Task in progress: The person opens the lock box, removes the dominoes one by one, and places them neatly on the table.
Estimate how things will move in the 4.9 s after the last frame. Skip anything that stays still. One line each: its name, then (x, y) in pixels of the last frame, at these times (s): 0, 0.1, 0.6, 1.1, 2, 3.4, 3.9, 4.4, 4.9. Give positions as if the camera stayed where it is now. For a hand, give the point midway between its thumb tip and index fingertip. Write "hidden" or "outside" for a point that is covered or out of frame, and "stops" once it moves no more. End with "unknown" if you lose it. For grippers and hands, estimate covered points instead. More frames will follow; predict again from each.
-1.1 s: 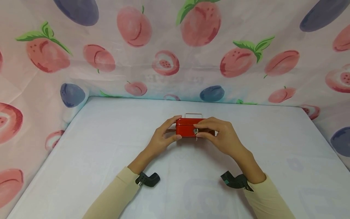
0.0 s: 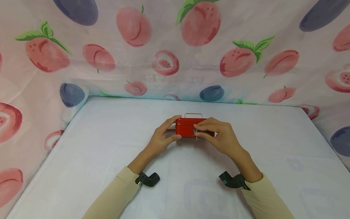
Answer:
right hand: (197, 132) (197, 132) (197, 132) (197, 133) (196, 134) (196, 133) (196, 134) (202, 129) (215, 126)

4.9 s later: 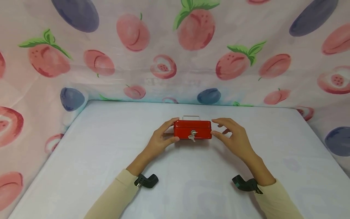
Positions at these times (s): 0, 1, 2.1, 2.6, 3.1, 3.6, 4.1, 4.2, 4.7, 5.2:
small silver keys: (192, 136) (193, 140) (192, 145) (191, 141) (192, 141) (191, 141) (191, 144) stops
right hand: (213, 127) (210, 133) (209, 138) (207, 134) (206, 130) (206, 131) (207, 134) (208, 134) (205, 130) (204, 128)

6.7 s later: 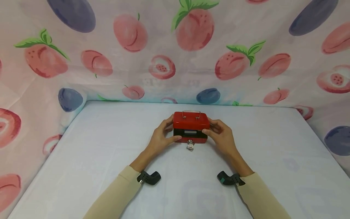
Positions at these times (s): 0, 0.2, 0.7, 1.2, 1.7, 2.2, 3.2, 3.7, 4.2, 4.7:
left hand: (178, 126) (175, 123) (176, 121) (175, 118) (174, 115) (174, 111) (173, 117) (175, 117) (177, 121) (178, 121)
right hand: (206, 126) (207, 125) (208, 123) (208, 119) (211, 114) (210, 115) (208, 115) (208, 116) stops

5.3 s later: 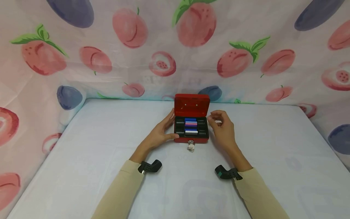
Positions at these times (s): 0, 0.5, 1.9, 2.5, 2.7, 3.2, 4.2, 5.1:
right hand: (209, 116) (196, 120) (193, 121) (191, 123) (192, 123) (191, 121) (190, 124) (192, 121)

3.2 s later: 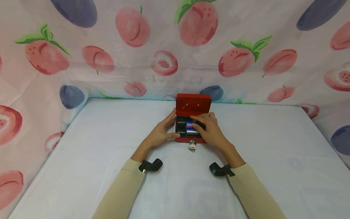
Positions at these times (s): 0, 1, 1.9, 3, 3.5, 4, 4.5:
blue domino: (191, 122) (191, 122) (192, 121) (209, 113) (219, 113) (220, 118) (218, 122)
right hand: (192, 121) (192, 123) (194, 120) (212, 112) (221, 111) (222, 116) (219, 120)

